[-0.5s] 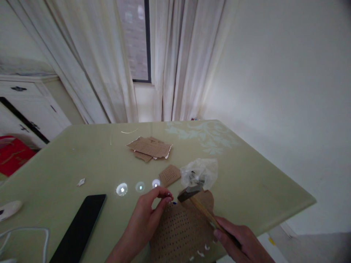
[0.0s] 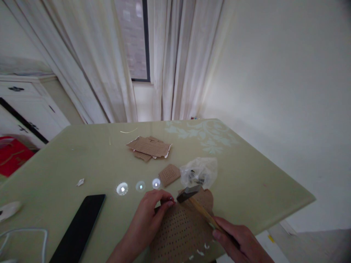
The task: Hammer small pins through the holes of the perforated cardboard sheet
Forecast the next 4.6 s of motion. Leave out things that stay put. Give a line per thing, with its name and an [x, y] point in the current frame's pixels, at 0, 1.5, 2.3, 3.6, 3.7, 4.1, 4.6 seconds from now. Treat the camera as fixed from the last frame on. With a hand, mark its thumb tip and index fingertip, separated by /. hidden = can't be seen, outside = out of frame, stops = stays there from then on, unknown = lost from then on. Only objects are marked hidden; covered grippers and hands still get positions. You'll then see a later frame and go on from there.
wooden-handled hammer: [201, 209] [204, 210] [192, 216] hidden hidden [189, 188] hidden
large perforated cardboard sheet: [181, 227] [184, 227] [183, 226] [188, 205] [190, 198] [173, 166] [164, 179]
left hand: [169, 201]/[172, 203] [171, 211]/[176, 201] [169, 221]/[164, 198] [164, 197]/[164, 194] [167, 192]/[169, 189] [160, 168]/[164, 170] [144, 153]/[155, 152]
right hand: [215, 230]/[205, 220] [219, 229]/[207, 220] [206, 231]/[198, 229] unknown

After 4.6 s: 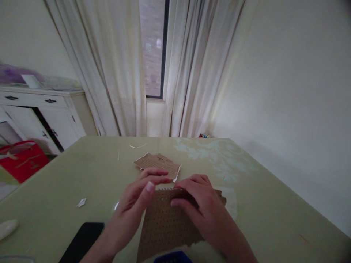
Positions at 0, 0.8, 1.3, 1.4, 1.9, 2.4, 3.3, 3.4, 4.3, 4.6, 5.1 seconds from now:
large perforated cardboard sheet: [177, 221] [178, 219] [178, 224] [178, 224] [178, 226] [178, 229] [185, 220] [191, 210] [185, 210] [182, 216] [179, 225]
small bunch of metal pins: hidden hidden hidden hidden hidden hidden hidden [176, 210] [130, 187] hidden hidden
left hand: [156, 184]/[168, 182] [161, 188]/[165, 190] [161, 190]/[169, 193] [161, 192]/[169, 194] [159, 197]/[168, 197] [155, 200]/[167, 204] [165, 211]/[179, 206] [163, 225]/[179, 218] [129, 186]/[128, 184] [158, 185]/[162, 179] [164, 193]/[169, 198]
right hand: [173, 197]/[173, 195] [176, 195]/[180, 193] [175, 199]/[181, 199] [175, 199]/[181, 200] [175, 203]/[181, 199] [175, 207]/[182, 204] [178, 194]/[183, 198] [180, 188]/[184, 192] [184, 188]/[184, 189] [182, 191]/[183, 191] [179, 198]/[180, 198]

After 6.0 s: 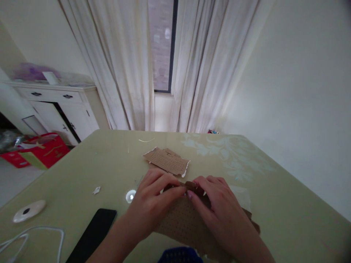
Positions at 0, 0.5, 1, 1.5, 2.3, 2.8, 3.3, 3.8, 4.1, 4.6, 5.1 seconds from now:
large perforated cardboard sheet: [191, 223] [200, 201] [195, 202] [191, 203] [180, 218] [186, 206] [188, 219] [194, 218] [195, 193] [193, 193] [190, 194]
small bunch of metal pins: hidden [164, 178] [135, 184] [138, 184] hidden hidden hidden hidden hidden hidden hidden
small bunch of metal pins: hidden hidden hidden hidden hidden hidden hidden hidden [164, 174] [136, 182] hidden
left hand: [180, 193]/[186, 190] [159, 180]/[162, 181] [135, 183]/[133, 178] [138, 182]/[136, 178] [177, 190]/[178, 192] [163, 170]/[171, 166] [183, 196]/[188, 192] [187, 213]/[196, 210] [159, 175]/[162, 175] [140, 180]/[138, 175] [144, 176]/[143, 173]
right hand: [190, 190]/[190, 194] [198, 177]/[197, 179] [198, 180]/[197, 182] [198, 182]/[195, 183] [190, 192]/[187, 191] [194, 184]/[190, 178] [193, 191]/[186, 183] [194, 185]/[188, 181] [202, 175]/[199, 170] [201, 178]/[199, 177] [196, 180]/[195, 182]

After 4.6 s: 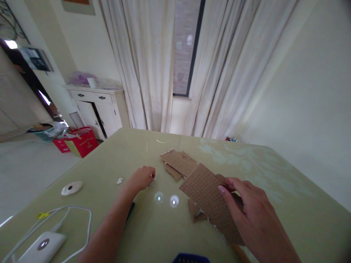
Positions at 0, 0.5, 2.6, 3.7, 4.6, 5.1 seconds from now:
large perforated cardboard sheet: [213, 202] [209, 202] [194, 226] outside outside outside
left hand: [156, 179]/[155, 173] [160, 176]/[159, 173] [184, 184]/[191, 180] outside outside [157, 177]/[156, 175]
right hand: [223, 187]/[219, 187] [217, 188]/[214, 191] [208, 205]/[206, 195] [235, 248]/[221, 225] [233, 221]/[225, 218] outside/[201, 262]

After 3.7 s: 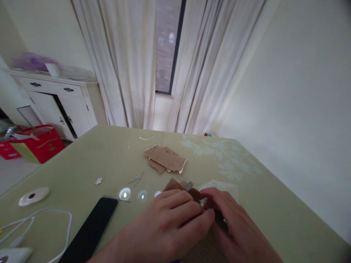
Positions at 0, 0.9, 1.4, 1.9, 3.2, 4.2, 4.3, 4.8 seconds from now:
large perforated cardboard sheet: [206, 245] [207, 228] outside outside stops
left hand: [209, 227]/[213, 219] [183, 223]/[197, 221] [141, 172]/[140, 171] [141, 175]/[140, 170] [158, 230]/[159, 236] [159, 228]/[162, 238] stops
right hand: [205, 213]/[196, 199] [205, 195]/[199, 195] [186, 234]/[181, 233] [185, 231]/[180, 224] [178, 234]/[179, 218] stops

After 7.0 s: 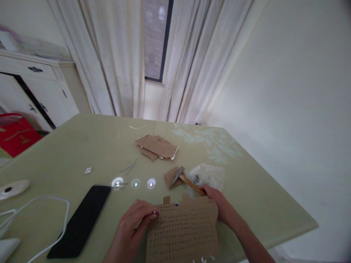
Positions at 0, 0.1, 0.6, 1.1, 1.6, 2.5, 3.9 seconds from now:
wooden-handled hammer: [193, 186] [194, 185] [202, 200] [188, 219] [190, 213] [189, 214] [185, 216]
left hand: [154, 212]/[159, 217] [154, 213]/[159, 217] [154, 213]/[160, 217] [154, 214]/[161, 219] [155, 227]/[158, 216] [153, 227]/[157, 204] [140, 197]/[138, 191]
right hand: [202, 201]/[200, 197] [202, 196]/[202, 195] [217, 210]/[212, 216] [203, 230]/[203, 238] [204, 226]/[202, 236] [202, 224]/[202, 237] [198, 226]/[199, 239]

